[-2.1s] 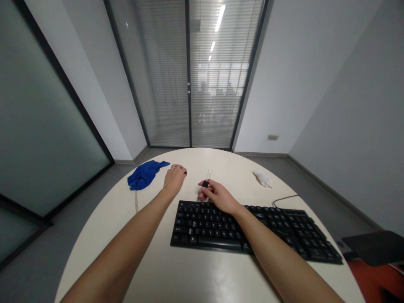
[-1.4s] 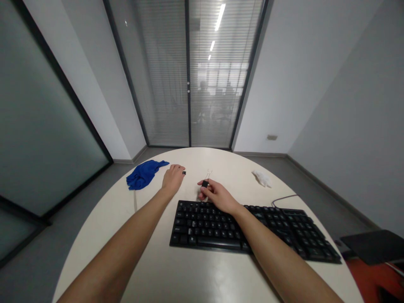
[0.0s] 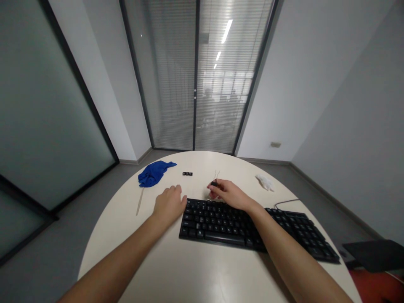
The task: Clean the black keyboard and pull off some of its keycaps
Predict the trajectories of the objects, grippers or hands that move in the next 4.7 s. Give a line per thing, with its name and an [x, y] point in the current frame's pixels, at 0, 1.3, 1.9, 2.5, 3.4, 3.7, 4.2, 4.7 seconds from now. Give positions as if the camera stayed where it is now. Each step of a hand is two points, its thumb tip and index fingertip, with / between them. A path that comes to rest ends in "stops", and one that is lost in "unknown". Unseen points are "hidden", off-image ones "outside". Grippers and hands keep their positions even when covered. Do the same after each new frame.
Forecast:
black keycap: hidden hidden hidden hidden hidden hidden [211, 197] [197, 190]

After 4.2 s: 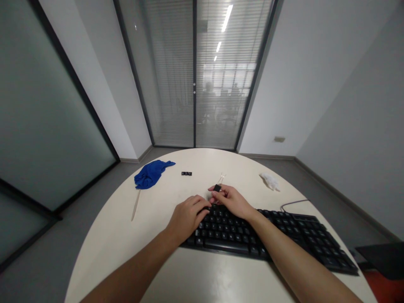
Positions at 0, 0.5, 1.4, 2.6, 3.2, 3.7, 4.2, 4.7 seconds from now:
wire keycap puller with black handle: [218, 188] [218, 188] [219, 188] [220, 188] [217, 191] [220, 197] [220, 197] [223, 192]
black keycap: [210, 203] [195, 193] [196, 176] hidden [195, 174] stops
left hand: [207, 211]/[211, 208] [193, 195]/[194, 192] [195, 178]/[197, 177] [200, 181]/[202, 179] [208, 198]/[210, 203] [209, 206]/[213, 204] [209, 207]/[213, 205] [213, 208]/[213, 205]
right hand: [212, 192]/[209, 191] [213, 192]/[211, 191] [213, 192]/[211, 191] [218, 183]/[213, 190] [213, 193]/[212, 200] [215, 205]/[214, 205] [216, 205]/[218, 207] [216, 199]/[215, 200]

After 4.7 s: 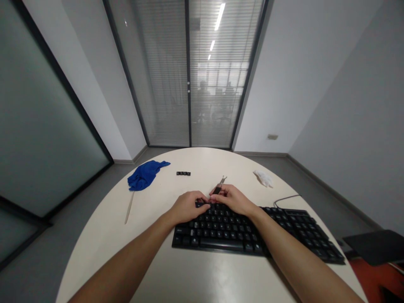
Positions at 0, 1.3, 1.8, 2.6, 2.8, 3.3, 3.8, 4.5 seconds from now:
left hand: [208, 206]/[209, 204] [207, 207]/[208, 203] [208, 205]/[209, 203] [207, 203]/[210, 199] [207, 204]/[212, 200] [209, 204]/[212, 201] [208, 203]/[212, 200] [204, 199]/[205, 192]
right hand: [211, 197]/[210, 199] [207, 199]/[208, 199] [209, 197]/[208, 196] [211, 192]/[209, 190] [211, 190]/[210, 188] [211, 190]/[211, 188] [211, 190]/[210, 190] [211, 189]/[209, 193]

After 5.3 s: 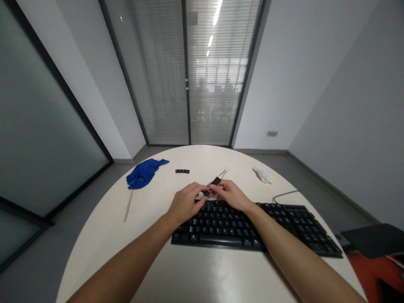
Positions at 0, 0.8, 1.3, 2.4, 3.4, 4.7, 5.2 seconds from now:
black keyboard: [252, 227] [252, 227] [252, 227] [252, 227] [252, 227] [242, 227] [242, 227]
black keycap: [206, 194] [206, 196] [196, 186] [194, 173] stops
left hand: [204, 198]/[208, 192] [207, 199]/[209, 195] [196, 189]/[196, 185] [194, 175]/[195, 172] [191, 173]/[192, 170] [198, 199]/[203, 199] [200, 198]/[203, 201]
right hand: [210, 186]/[210, 193] [209, 188]/[206, 190] [211, 184]/[209, 182] [210, 186]/[209, 184] [210, 186]/[209, 185] [211, 186]/[209, 192] [211, 190]/[209, 196]

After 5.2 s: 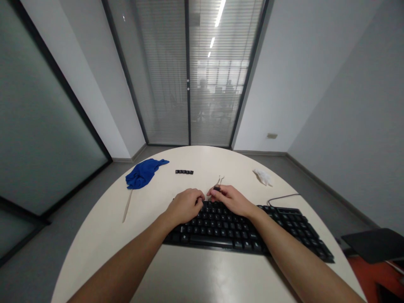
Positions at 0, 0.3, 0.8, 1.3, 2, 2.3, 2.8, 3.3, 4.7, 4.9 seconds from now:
wire keycap puller with black handle: [217, 188] [215, 192] [215, 189] [217, 186] [218, 186] [218, 186] [217, 187] [219, 184] [210, 177] [205, 175]
black keycap: hidden hidden hidden [209, 202] [210, 201] [209, 201] [208, 198] [206, 195] [203, 179] [199, 176]
left hand: [200, 199]/[203, 202] [201, 199]/[204, 202] [203, 202]/[205, 204] [207, 205]/[207, 203] [207, 203]/[208, 200] [207, 204]/[212, 200] [208, 205]/[213, 201] [204, 198]/[206, 194] [199, 198]/[199, 201] [199, 198]/[199, 201]
right hand: [212, 191]/[209, 198] [211, 199]/[209, 204] [210, 194]/[208, 199] [212, 191]/[211, 198] [211, 191]/[208, 195] [212, 190]/[208, 192] [212, 192]/[211, 190] [219, 181]/[215, 186] [206, 181]/[206, 177] [201, 177]/[202, 174]

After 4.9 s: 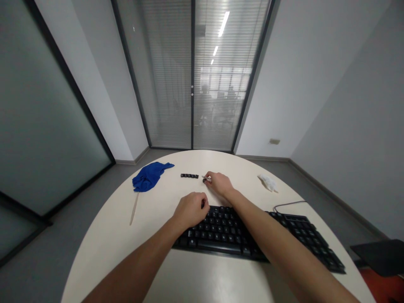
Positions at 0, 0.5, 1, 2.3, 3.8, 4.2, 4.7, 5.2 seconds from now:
wire keycap puller with black handle: [210, 179] [206, 176] [205, 177] [207, 180] [223, 193] [227, 192] [225, 193] [224, 200]
right hand: [207, 181]/[207, 178] [203, 178]/[203, 175] [201, 178]/[201, 174] [202, 180]/[203, 181] [220, 189]/[225, 189] [223, 186]/[225, 193] [221, 187]/[223, 194] [214, 200]/[215, 205]

